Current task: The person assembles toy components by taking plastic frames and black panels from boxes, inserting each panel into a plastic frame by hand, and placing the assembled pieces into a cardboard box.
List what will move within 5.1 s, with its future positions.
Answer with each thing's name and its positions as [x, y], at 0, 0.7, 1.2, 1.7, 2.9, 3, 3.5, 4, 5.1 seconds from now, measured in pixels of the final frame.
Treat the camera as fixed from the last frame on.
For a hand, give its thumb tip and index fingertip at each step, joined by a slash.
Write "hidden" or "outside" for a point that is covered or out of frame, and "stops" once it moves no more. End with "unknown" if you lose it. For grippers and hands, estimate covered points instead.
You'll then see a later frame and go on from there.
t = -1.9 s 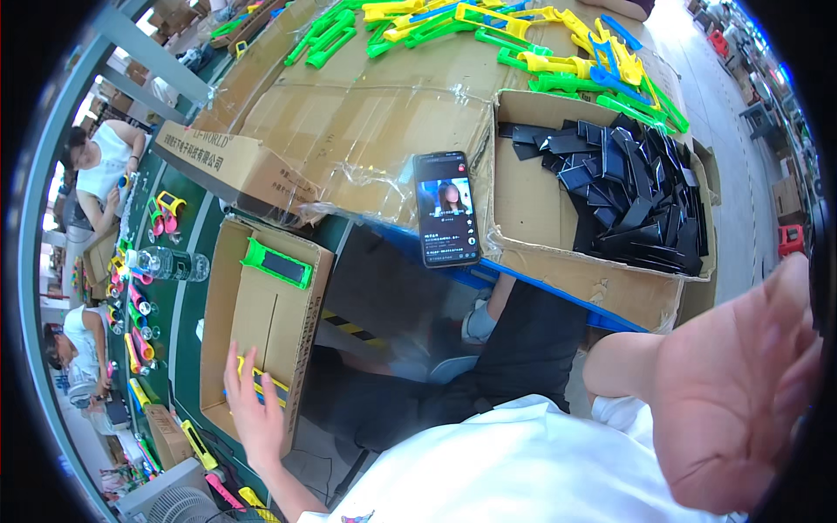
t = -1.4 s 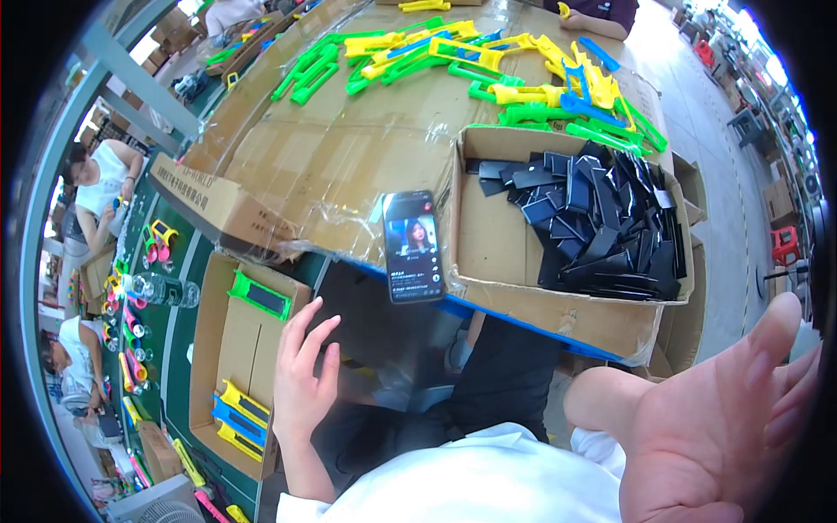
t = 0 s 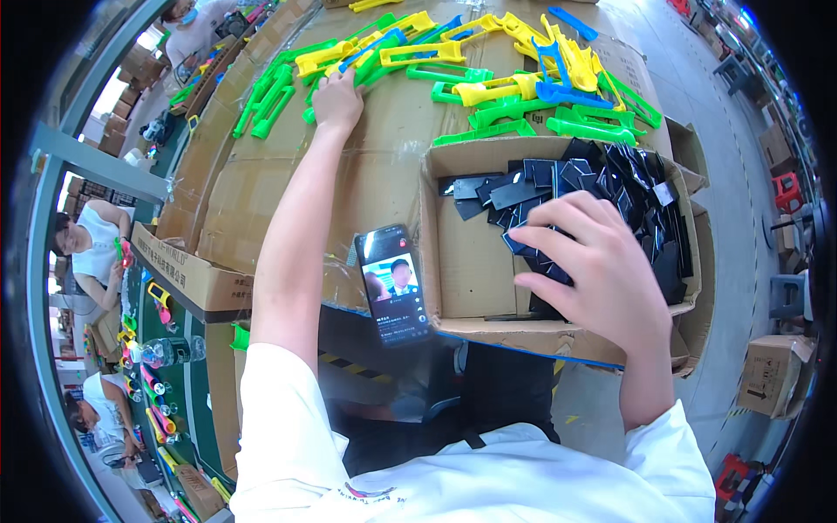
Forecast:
green plastic frame: [327, 94] [301, 147] [350, 385] [384, 375] [382, 372] [382, 370] [390, 359] [393, 362] [398, 368]
black rectangular panel: hidden [502, 223] outside outside [400, 410] [396, 403] [399, 366] stops
left hand: [361, 88]/[350, 76] [282, 167]/[311, 160] [349, 408]/[363, 389] [378, 390]/[392, 379] [377, 385]/[385, 370] [377, 385]/[384, 370] [389, 375]/[384, 354] [394, 373]/[391, 357] [399, 374]/[398, 357]
right hand: [532, 280]/[530, 243] [536, 227]/[531, 215] outside outside [416, 406]/[408, 406] [411, 400]/[404, 400] [411, 374]/[405, 362] [409, 377]/[411, 371] [408, 381]/[403, 357]

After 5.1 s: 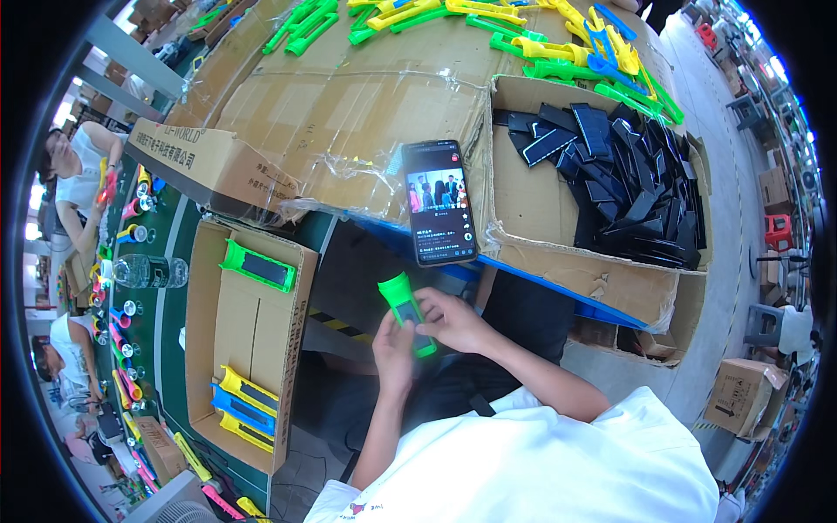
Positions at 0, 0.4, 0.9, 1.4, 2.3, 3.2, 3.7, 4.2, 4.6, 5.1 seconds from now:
green plastic frame: [407, 314] [418, 315] [421, 310] [427, 315] [433, 312] [428, 317] [425, 313] [427, 311] [424, 307] [418, 300]
left hand: [407, 321]/[405, 304] [412, 322]/[417, 305] [420, 317]/[417, 301] [416, 315]/[427, 303] [421, 312]/[431, 300] [419, 313]/[426, 302] [423, 314]/[419, 301] [421, 312]/[425, 298] [425, 312]/[418, 299] [434, 318]/[410, 289]
right hand: [417, 329]/[413, 302] [409, 317]/[419, 296] [424, 306]/[430, 295] [414, 311]/[427, 293] [422, 304]/[436, 288] [421, 309]/[435, 292] [426, 301]/[433, 290] [423, 303]/[429, 287] [428, 298]/[434, 290] [425, 297]/[422, 286]

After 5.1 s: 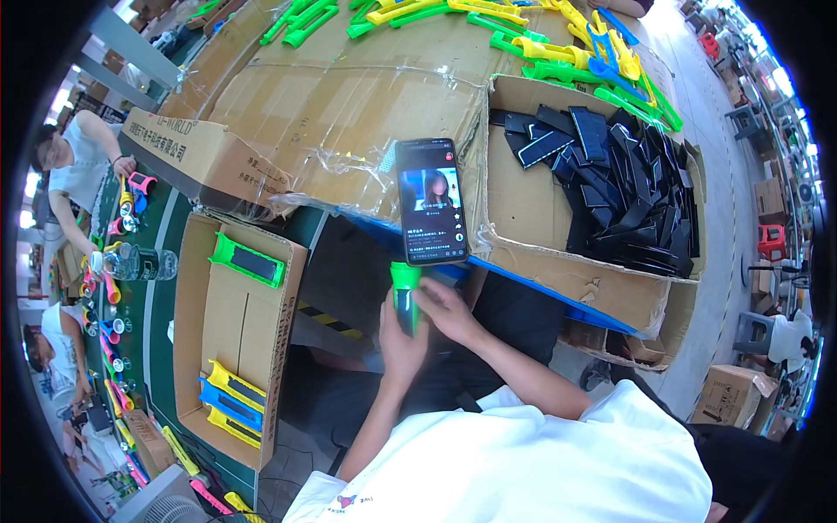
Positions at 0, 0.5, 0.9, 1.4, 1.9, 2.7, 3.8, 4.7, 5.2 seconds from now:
green plastic frame: [407, 298] [377, 299] [369, 305] [357, 357] [218, 371] stops
black rectangular panel: [405, 305] [380, 304] [377, 327] [373, 360] [228, 375] hidden hidden [241, 367] [241, 367]
green plastic frame: [417, 16] [417, 16] [417, 16] [417, 16] [417, 16] [417, 16] [410, 13] [386, 305] [384, 297]
black rectangular panel: hidden hidden hidden hidden hidden [545, 147] [550, 142] [391, 309] [388, 296]
left hand: [422, 316]/[399, 286] [383, 307]/[389, 296] [376, 309]/[381, 305] [372, 365]/[365, 356] [225, 374]/[194, 358] [283, 248]/[267, 222] [403, 20]/[395, 27] [386, 326]/[378, 302] [387, 308]/[382, 294]
right hand: [414, 295]/[411, 284] [396, 326]/[401, 344] [397, 326]/[406, 347] [408, 347]/[411, 350] [407, 342]/[418, 344] [560, 164]/[552, 142] [568, 161]/[565, 148] [399, 314]/[400, 308] [395, 303]/[397, 297]

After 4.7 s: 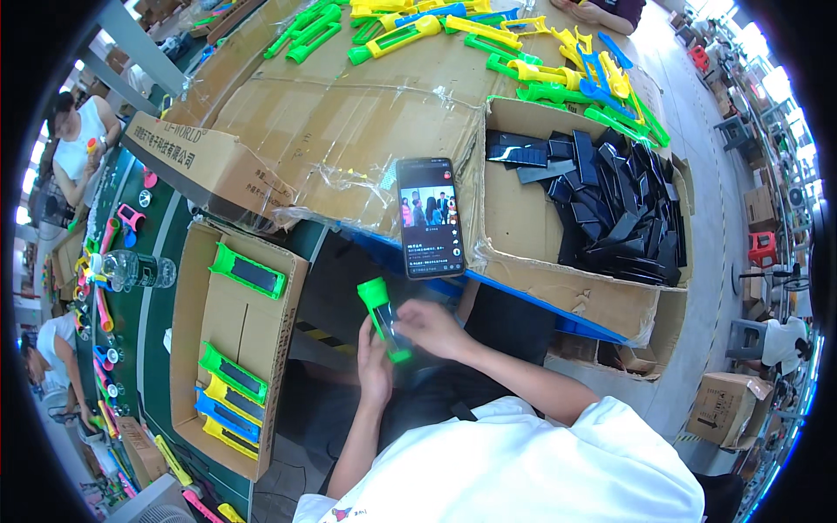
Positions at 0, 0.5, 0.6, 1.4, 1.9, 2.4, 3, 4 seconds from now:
green plastic frame: [383, 318] [381, 310] [383, 311] [388, 316] [389, 312] [377, 309] [369, 310] [213, 345]
black rectangular panel: [388, 322] [385, 309] [386, 308] [387, 314] [380, 312] [374, 309] [365, 310] hidden
left hand: [383, 338]/[375, 315] [383, 321]/[379, 308] [384, 319]/[379, 305] [384, 319]/[389, 306] [383, 317]/[385, 306] [380, 316]/[377, 304] [373, 316]/[368, 305] [224, 343]/[196, 330]
right hand: [397, 326]/[397, 321] [392, 316]/[393, 310] [392, 317]/[392, 311] [389, 325]/[390, 301] [386, 307]/[399, 298] [385, 321]/[392, 311] [381, 336]/[390, 328] [455, 383]/[472, 377]

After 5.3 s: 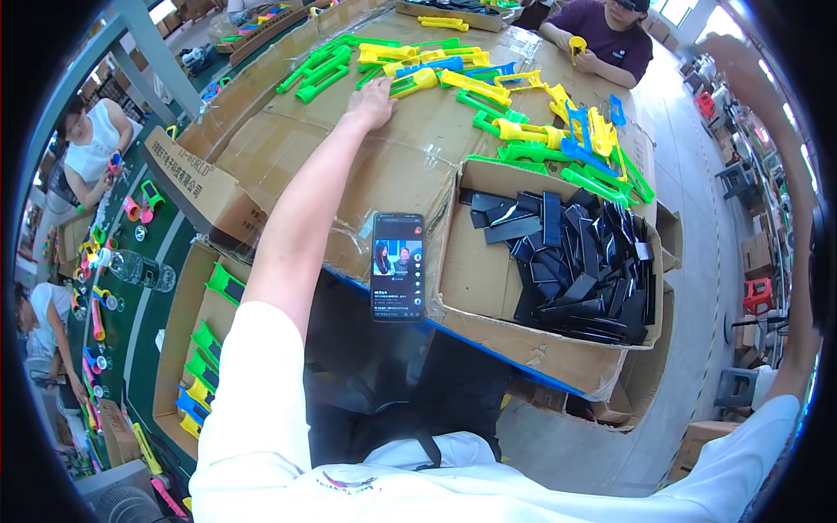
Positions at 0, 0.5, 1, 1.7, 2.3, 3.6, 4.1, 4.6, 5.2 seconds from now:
yellow plastic frame: [411, 84] [394, 72] [367, 323] [366, 361] [367, 355] [378, 356] [369, 352] [362, 352] [354, 360]
black rectangular panel: hidden [693, 57] [460, 403] [370, 364] [371, 359] [379, 362] [370, 351] [363, 354] [359, 364]
left hand: [392, 101]/[386, 75] [397, 104]/[373, 91] [375, 363]/[369, 318] [367, 371]/[364, 351] [367, 363]/[368, 346] [382, 365]/[375, 348] [371, 360]/[371, 343] [369, 364]/[364, 349] [366, 376]/[356, 361]

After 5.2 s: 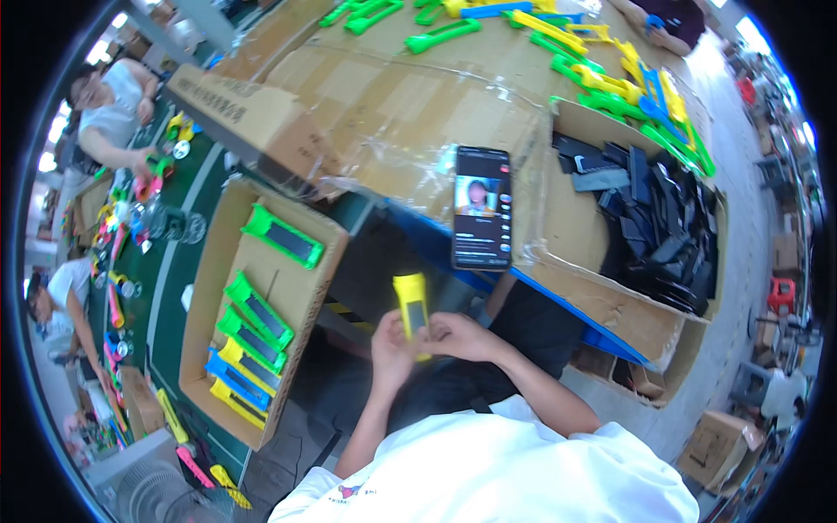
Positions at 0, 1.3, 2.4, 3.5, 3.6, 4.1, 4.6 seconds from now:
yellow plastic frame: [413, 314] [268, 279] stops
black rectangular panel: [416, 318] [274, 284] stops
green plastic frame: [442, 35] [442, 35] [452, 41] [442, 314] [439, 309] stops
black rectangular panel: hidden [597, 169] [577, 361] [448, 318] stops
left hand: [424, 331]/[412, 315] [412, 152]/[398, 135] [442, 59]/[395, 32] [436, 307]/[442, 293] stops
right hand: [424, 350]/[432, 337] [603, 177]/[602, 159] [575, 366]/[583, 354] [451, 315]/[454, 312] [447, 311]/[452, 309] stops

